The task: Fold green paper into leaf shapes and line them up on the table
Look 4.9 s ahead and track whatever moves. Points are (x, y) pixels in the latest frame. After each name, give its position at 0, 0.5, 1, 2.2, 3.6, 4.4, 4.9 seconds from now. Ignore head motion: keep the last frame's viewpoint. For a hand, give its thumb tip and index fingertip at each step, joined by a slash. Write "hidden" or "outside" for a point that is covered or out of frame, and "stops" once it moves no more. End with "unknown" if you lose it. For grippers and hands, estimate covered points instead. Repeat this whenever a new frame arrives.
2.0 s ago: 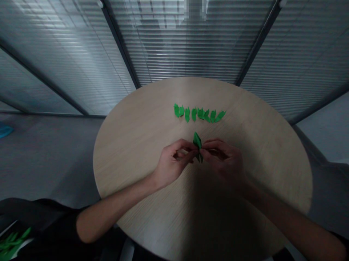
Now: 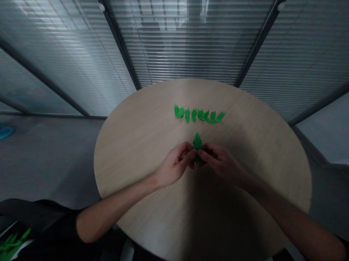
folded green paper leaf: (197, 146) (196, 148) (197, 149) (195, 156) stops
left hand: (198, 151)/(194, 158) (199, 150)/(193, 158) (198, 150)/(193, 158) (194, 145)/(191, 159) (196, 149)/(191, 147) (196, 149)/(192, 156) (197, 148)/(192, 157)
right hand: (196, 151)/(196, 158) (194, 157)/(196, 163) (194, 156)/(195, 164) (192, 158)/(193, 170) (193, 155)/(193, 163) (194, 155)/(193, 166) (194, 153)/(190, 167)

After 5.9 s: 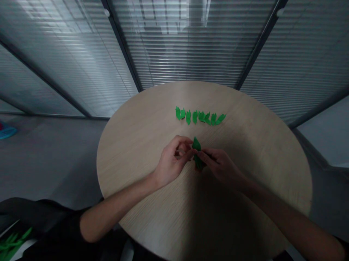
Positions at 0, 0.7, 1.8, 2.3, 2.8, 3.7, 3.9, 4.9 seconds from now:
left hand: (195, 150)/(191, 145) (195, 150)/(191, 147) (202, 155)/(196, 162) (198, 152)/(197, 154) (195, 158)/(199, 155) (195, 152)/(194, 154) (194, 155)/(196, 156) (193, 156)/(193, 157)
right hand: (196, 152)/(194, 163) (195, 152)/(193, 162) (199, 152)/(201, 157) (201, 144)/(203, 153) (199, 148)/(201, 157) (199, 154)/(200, 153) (197, 155)/(197, 153) (198, 150)/(201, 152)

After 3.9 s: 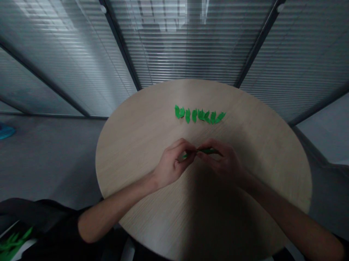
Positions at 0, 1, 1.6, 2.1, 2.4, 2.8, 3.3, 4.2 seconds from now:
folded green paper leaf: (201, 151) (196, 147) (196, 151) (198, 147) (199, 141) (201, 140) (201, 140) (197, 145)
left hand: (194, 153)/(196, 155) (193, 155)/(193, 155) (191, 154)/(196, 152) (194, 161)/(201, 156) (194, 159)/(202, 152) (195, 159)/(202, 151) (192, 159)/(201, 151) (198, 148)/(196, 151)
right hand: (197, 154)/(197, 152) (198, 148)/(201, 151) (196, 152)/(196, 155) (200, 151)/(198, 154) (200, 148)/(196, 150) (202, 145)/(197, 149) (203, 146)/(198, 149) (198, 147)/(194, 152)

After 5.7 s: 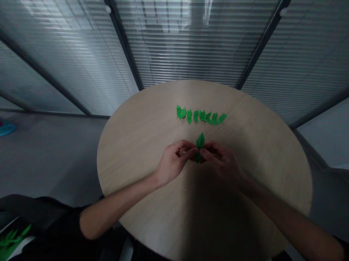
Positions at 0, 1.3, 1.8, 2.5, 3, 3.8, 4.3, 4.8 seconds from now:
folded green paper leaf: (200, 146) (200, 153) (200, 157) (201, 155) (198, 154) stops
left hand: (198, 149)/(196, 151) (191, 150)/(203, 145) (193, 155)/(200, 151) (199, 154)/(202, 152) (197, 148)/(198, 153) (199, 149)/(196, 154) (201, 149)/(194, 164) (199, 147)/(194, 161)
right hand: (200, 150)/(198, 153) (202, 149)/(200, 153) (199, 152)/(197, 155) (200, 150)/(199, 154) (199, 148)/(197, 156) (197, 151)/(195, 161) (195, 157)/(194, 170) (198, 152)/(201, 163)

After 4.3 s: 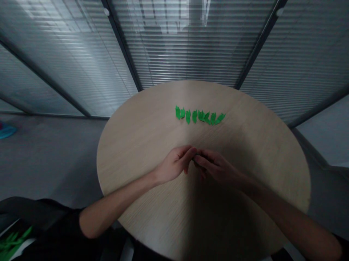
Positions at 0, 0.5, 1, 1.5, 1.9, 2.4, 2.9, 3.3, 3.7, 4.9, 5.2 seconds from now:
folded green paper leaf: (196, 154) (196, 152) (200, 156) (200, 150) (200, 151) (199, 149) (200, 147) (200, 146) (199, 146) (197, 148) (199, 152)
left hand: (199, 149)/(192, 163) (197, 146)/(192, 160) (201, 154)/(196, 166) (200, 153)/(197, 164) (204, 158)/(200, 165) (204, 156)/(201, 165) (201, 155)/(199, 161) (201, 155)/(198, 159) (195, 149)/(193, 147) (194, 150)/(192, 152) (193, 149)/(193, 153)
right hand: (193, 156)/(192, 169) (196, 151)/(200, 163) (200, 150)/(204, 157) (198, 150)/(204, 158) (199, 149)/(203, 156) (199, 148)/(201, 155) (199, 149)/(201, 153) (199, 149)/(201, 152) (198, 150)/(198, 147) (198, 151)/(199, 151) (197, 152)/(197, 153)

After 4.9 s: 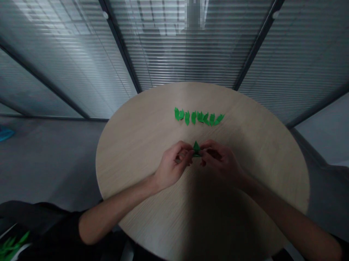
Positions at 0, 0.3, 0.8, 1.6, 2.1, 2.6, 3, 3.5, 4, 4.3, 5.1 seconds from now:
folded green paper leaf: (196, 149) (198, 153) (197, 157) (196, 158) (197, 162) (198, 163) (197, 161) (196, 160) (198, 163) stops
left hand: (193, 151)/(192, 154) (192, 150)/(193, 154) (194, 151)/(194, 151) (195, 152)/(191, 150) (195, 155)/(191, 153) (193, 162)/(191, 157) (191, 157)/(190, 159) stops
right hand: (197, 152)/(198, 153) (196, 153)/(197, 155) (195, 156)/(196, 157) (195, 157)/(195, 158) (194, 159)/(195, 159) (195, 162)/(198, 163) (196, 158)/(198, 159) stops

